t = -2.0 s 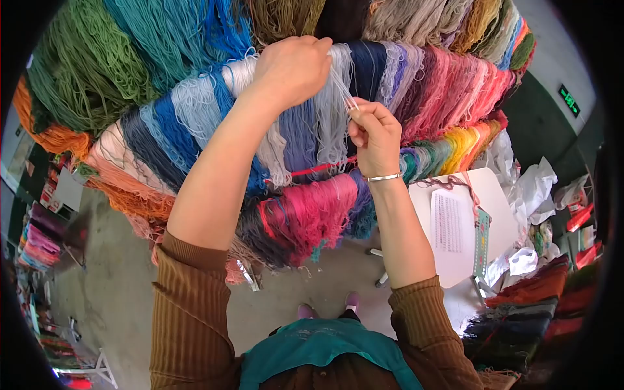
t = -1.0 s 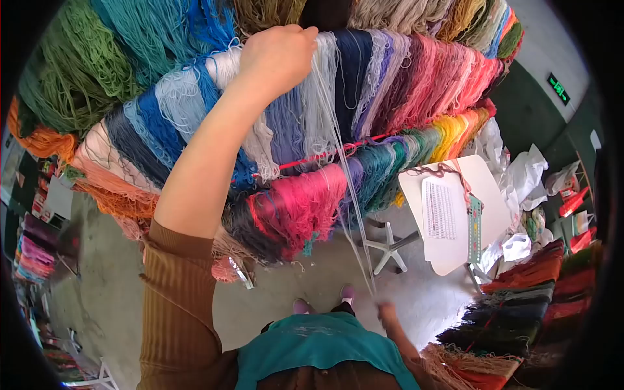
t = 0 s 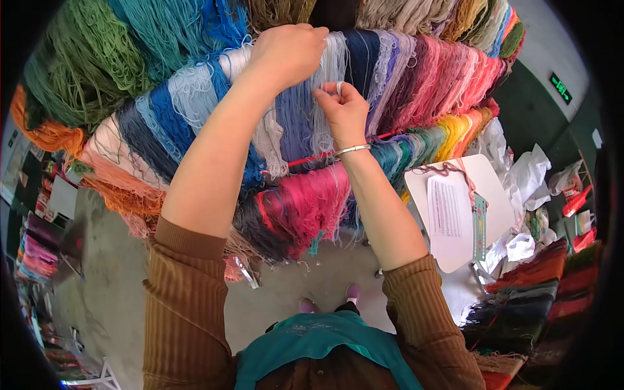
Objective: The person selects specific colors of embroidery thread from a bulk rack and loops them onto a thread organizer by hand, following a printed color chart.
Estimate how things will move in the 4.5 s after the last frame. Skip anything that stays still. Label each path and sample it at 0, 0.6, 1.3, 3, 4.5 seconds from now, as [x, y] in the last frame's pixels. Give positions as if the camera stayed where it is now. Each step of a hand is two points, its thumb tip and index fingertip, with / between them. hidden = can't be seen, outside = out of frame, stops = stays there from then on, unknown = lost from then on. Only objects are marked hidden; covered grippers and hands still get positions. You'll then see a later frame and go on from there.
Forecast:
bunch of pale blue-grey thread strands: [338, 92] [344, 94] [344, 88] [367, 233] [349, 93]
right hand: [316, 93]/[322, 90] [331, 92]/[332, 96] [332, 87]/[332, 90] [408, 313]/[407, 317] [336, 95]/[337, 97]

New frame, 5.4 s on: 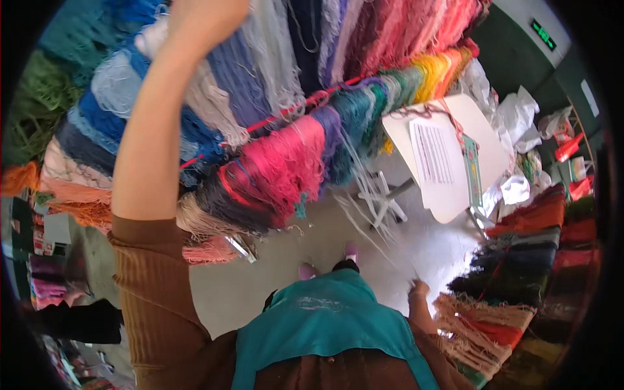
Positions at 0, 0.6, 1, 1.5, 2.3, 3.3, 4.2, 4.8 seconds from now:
bunch of pale blue-grey thread strands: [382, 222] [492, 251] [519, 230] [513, 198] hidden hidden [469, 154] [462, 155]
left hand: outside [460, 139]/[467, 130] [516, 230]/[512, 229] [558, 177]/[554, 182] [512, 205]/[511, 203] [474, 161]/[466, 155] [469, 157]/[470, 159] [461, 155]/[459, 158]
right hand: [417, 270]/[416, 270] [502, 241]/[499, 242] [522, 232]/[519, 231] [464, 234]/[460, 230] [527, 196]/[517, 183] [477, 159]/[476, 158] [472, 157]/[473, 156] [468, 159]/[467, 157]

